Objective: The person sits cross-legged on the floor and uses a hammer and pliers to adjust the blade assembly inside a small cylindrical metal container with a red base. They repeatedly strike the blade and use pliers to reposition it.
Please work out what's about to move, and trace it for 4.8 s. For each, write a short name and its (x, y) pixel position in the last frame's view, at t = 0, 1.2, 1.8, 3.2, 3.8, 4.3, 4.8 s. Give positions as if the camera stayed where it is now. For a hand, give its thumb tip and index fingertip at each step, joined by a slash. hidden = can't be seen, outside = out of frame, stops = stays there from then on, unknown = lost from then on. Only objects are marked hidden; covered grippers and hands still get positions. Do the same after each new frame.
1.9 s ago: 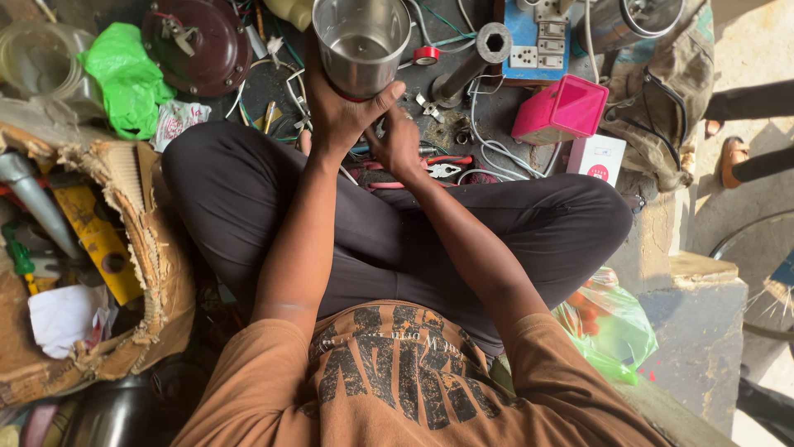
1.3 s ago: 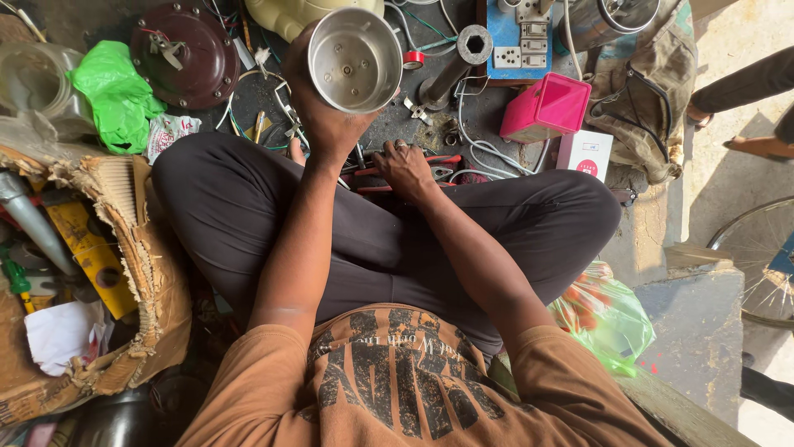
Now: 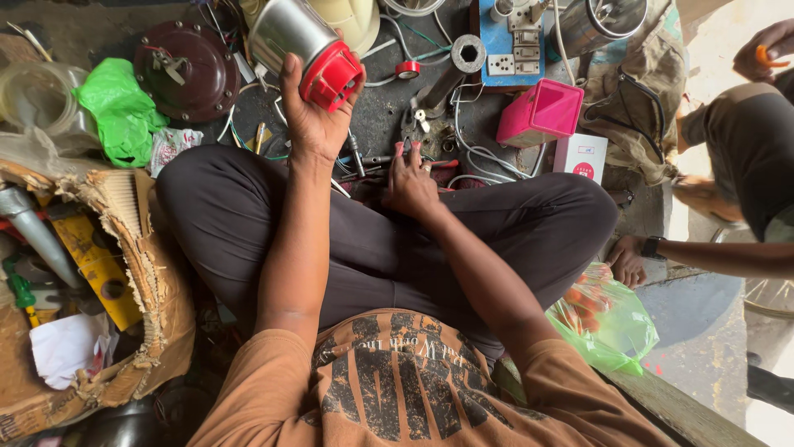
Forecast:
small steel jar with red base: (306, 52) (294, 37) (277, 43) (290, 51) (297, 63) (275, 45) (300, 48)
pink-handled pliers: (408, 149) (357, 138) (350, 131) (349, 151) (342, 151) (358, 148) (335, 147)
black round coupler with metal shaft: hidden (322, 86) (315, 84) hidden hidden (306, 78) (306, 77)
left hand: (286, 57)/(321, 31) (279, 56)/(314, 17) (286, 52)/(299, 42) (267, 69)/(307, 24) (284, 44)/(299, 44) (252, 31)/(293, 31) (265, 37)/(322, 36)
right hand: (385, 194)/(400, 153) (382, 172)/(354, 172) (362, 162)/(372, 165) (360, 184)/(369, 192) (353, 201)/(350, 196) (356, 184)/(355, 153) (356, 171)/(332, 174)

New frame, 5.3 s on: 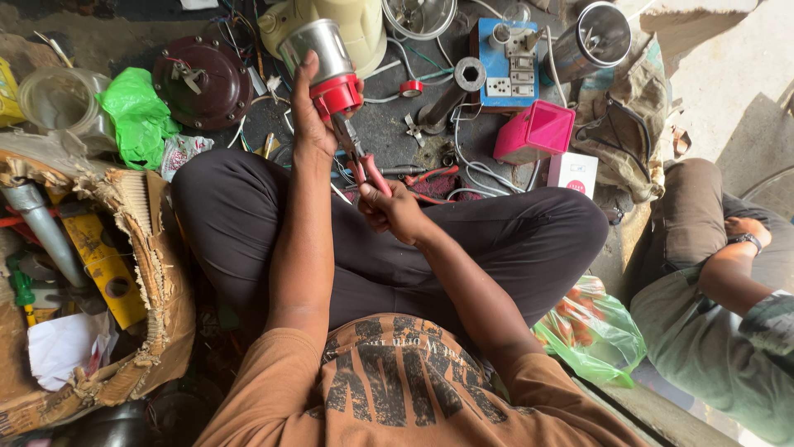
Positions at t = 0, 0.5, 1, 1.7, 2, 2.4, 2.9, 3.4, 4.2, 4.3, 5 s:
small steel jar with red base: (323, 70) (304, 63) (323, 64) (330, 67) (341, 70) (351, 72) (343, 73) (327, 66) (329, 79) (333, 74) (345, 67)
pink-handled pliers: (362, 161) (386, 162) (361, 159) (366, 156) (369, 161) (378, 161) (373, 160) (363, 170) (367, 161) (365, 163) (388, 166)
black round coupler with metal shaft: (327, 95) (327, 94) (339, 102) (349, 106) (356, 110) (353, 109) (349, 107) (345, 106) (348, 112) hidden hidden
left hand: (304, 60)/(336, 59) (284, 45)/(325, 57) (290, 49)/(344, 54) (302, 52)/(345, 55) (319, 56)/(356, 58) (338, 59)/(363, 61) (332, 57)/(353, 63) (300, 56)/(344, 58) (311, 58)/(338, 67) (321, 57)/(342, 61) (313, 82)/(357, 45)
right hand: (361, 192)/(364, 203) (380, 189)/(382, 173) (376, 185)/(355, 188) (376, 207)/(357, 170) (367, 212)/(354, 166) (375, 187)/(363, 172) (374, 202)/(383, 180) (377, 204)/(362, 182) (367, 190)/(373, 186) (366, 187)/(370, 186) (395, 199)/(402, 201)

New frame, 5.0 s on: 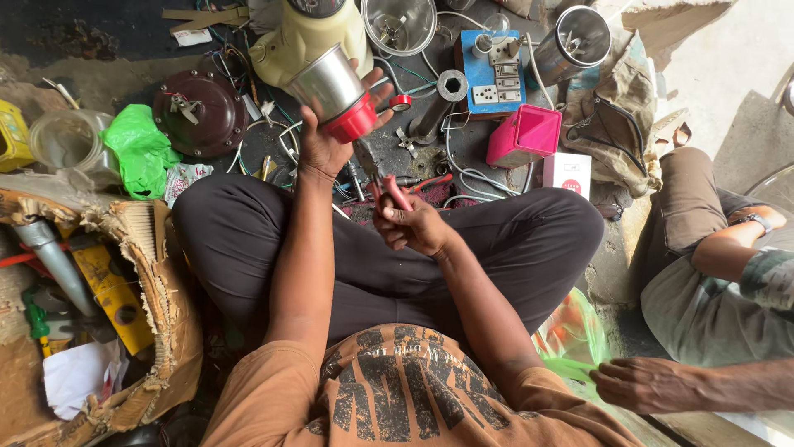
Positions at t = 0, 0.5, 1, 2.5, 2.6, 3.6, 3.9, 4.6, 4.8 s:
small steel jar with red base: (334, 94) (320, 105) (324, 106) (386, 107) (383, 114) (389, 107) stops
pink-handled pliers: (381, 183) (365, 179) (366, 183) (425, 195) (428, 195) (453, 158) (455, 156) (459, 165) (441, 179)
black round coupler with metal shaft: hidden hidden hidden (414, 144) (417, 143) (418, 128) (421, 136) (453, 127) (436, 148)
left hand: (304, 110)/(344, 72) (305, 82)/(323, 82) (313, 84)/(328, 85) (404, 139)/(375, 78) (396, 144)/(370, 80) (428, 148)/(403, 81) (429, 158)/(412, 94) (449, 211)/(476, 176) (468, 203)/(463, 204)
right hand: (390, 213)/(397, 215) (368, 208)/(370, 201) (366, 208)/(370, 196) (416, 226)/(420, 228) (414, 223)/(419, 226) (450, 190)/(456, 161) (455, 187)/(457, 164) (438, 208)/(437, 188) (425, 232)/(436, 182)

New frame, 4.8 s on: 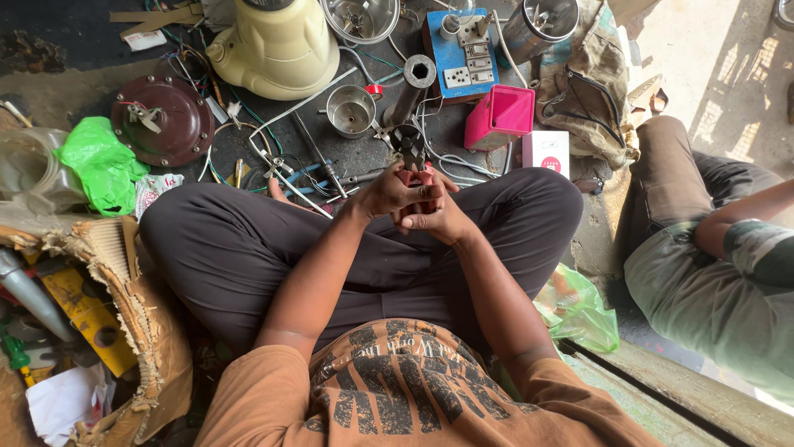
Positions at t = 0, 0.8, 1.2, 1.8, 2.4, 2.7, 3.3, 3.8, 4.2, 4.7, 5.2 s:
pink-handled pliers: (413, 171) (383, 155) (383, 156) (383, 149) (384, 148) (383, 148) (362, 137) (368, 132) (370, 132) (339, 129) (346, 136)
black round coupler with metal shaft: (404, 140) hidden hidden hidden (393, 118) (395, 116) (379, 105) (389, 108) (408, 114) (440, 109) (464, 136)
left hand: (441, 195)/(437, 195) (410, 169)/(401, 169) (407, 163)/(399, 171) (405, 159)/(390, 168) (398, 157)/(383, 162) (395, 149)/(380, 157) (391, 145)/(378, 159) (376, 141)/(362, 144) (363, 138)/(348, 125) (357, 157)/(346, 106) (361, 168)/(359, 118)
right hand: (402, 226)/(409, 174) (374, 146)/(401, 96) (393, 104)/(405, 116) (399, 96)/(406, 116) (409, 91)/(406, 116) (412, 89)/(404, 115) (396, 101)/(408, 85) (377, 128)/(394, 82) (391, 138)/(399, 87) (422, 139)/(435, 88) (481, 172)/(455, 112)

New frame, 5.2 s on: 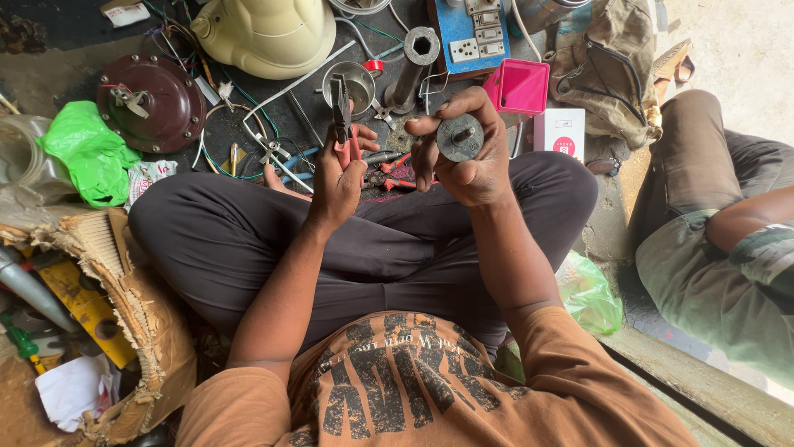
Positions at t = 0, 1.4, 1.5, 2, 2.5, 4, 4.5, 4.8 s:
pink-handled pliers: (344, 129) (370, 144) (370, 142) (373, 134) (297, 106) (317, 110) (319, 109) (332, 114)
red and black handled pliers: (391, 176) (391, 176) (391, 176) (391, 176) (392, 175) (396, 73) (394, 79) (414, 89)
black round coupler with metal shaft: (459, 137) (398, 107) (394, 110) (401, 105) (289, 49) (325, 70) (329, 70) (349, 76)
left hand: (360, 162)/(356, 110) (376, 166)/(380, 133) (370, 158)/(361, 109) (387, 141)/(365, 143) (335, 133)/(313, 94) (346, 114)/(336, 131) (355, 122)/(337, 124) (358, 125)/(344, 123)
right hand: (476, 174)/(451, 111) (380, 136)/(391, 84) (379, 133)/(388, 94) (375, 123)/(389, 90) (399, 177)/(405, 167) (416, 97)/(409, 59) (415, 96)/(418, 68) (423, 107)/(428, 41)

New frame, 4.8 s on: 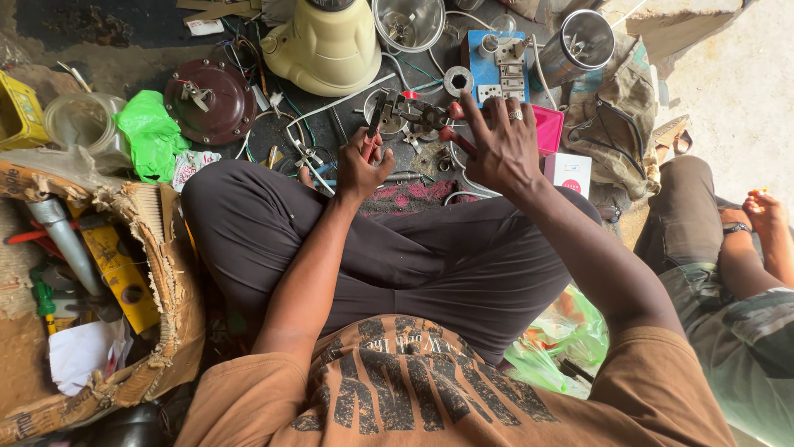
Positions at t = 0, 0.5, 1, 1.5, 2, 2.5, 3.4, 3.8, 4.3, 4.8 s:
pink-handled pliers: (371, 134) (388, 144) (395, 146) (398, 148) (396, 138) (390, 135) (380, 122) (379, 128) (380, 129) (401, 141)
red and black handled pliers: (449, 122) (463, 150) (466, 158) (474, 166) (465, 156) (450, 146) (463, 138) (468, 128) (477, 133) (424, 157)
black round coupler with metal shaft: (393, 106) (417, 125) (421, 128) (427, 133) (413, 114) (401, 102) (388, 88) (399, 95) (404, 97) (429, 111)
left hand: (392, 147)/(380, 144) (403, 156)/(391, 155) (408, 159)/(394, 159) (413, 162)/(397, 160) (421, 156)/(406, 159) (411, 160)/(400, 159) (403, 143)/(393, 149) (396, 138)/(383, 141) (397, 135)/(383, 139) (406, 148)/(395, 140)
right hand: (452, 138)/(464, 87) (476, 179)/(470, 126) (483, 198)/(476, 138) (485, 210)/(474, 146) (472, 195)/(482, 136) (433, 156)/(441, 136) (449, 143)/(447, 168) (458, 145)/(443, 142) (458, 177)/(451, 127) (407, 165)/(412, 131)

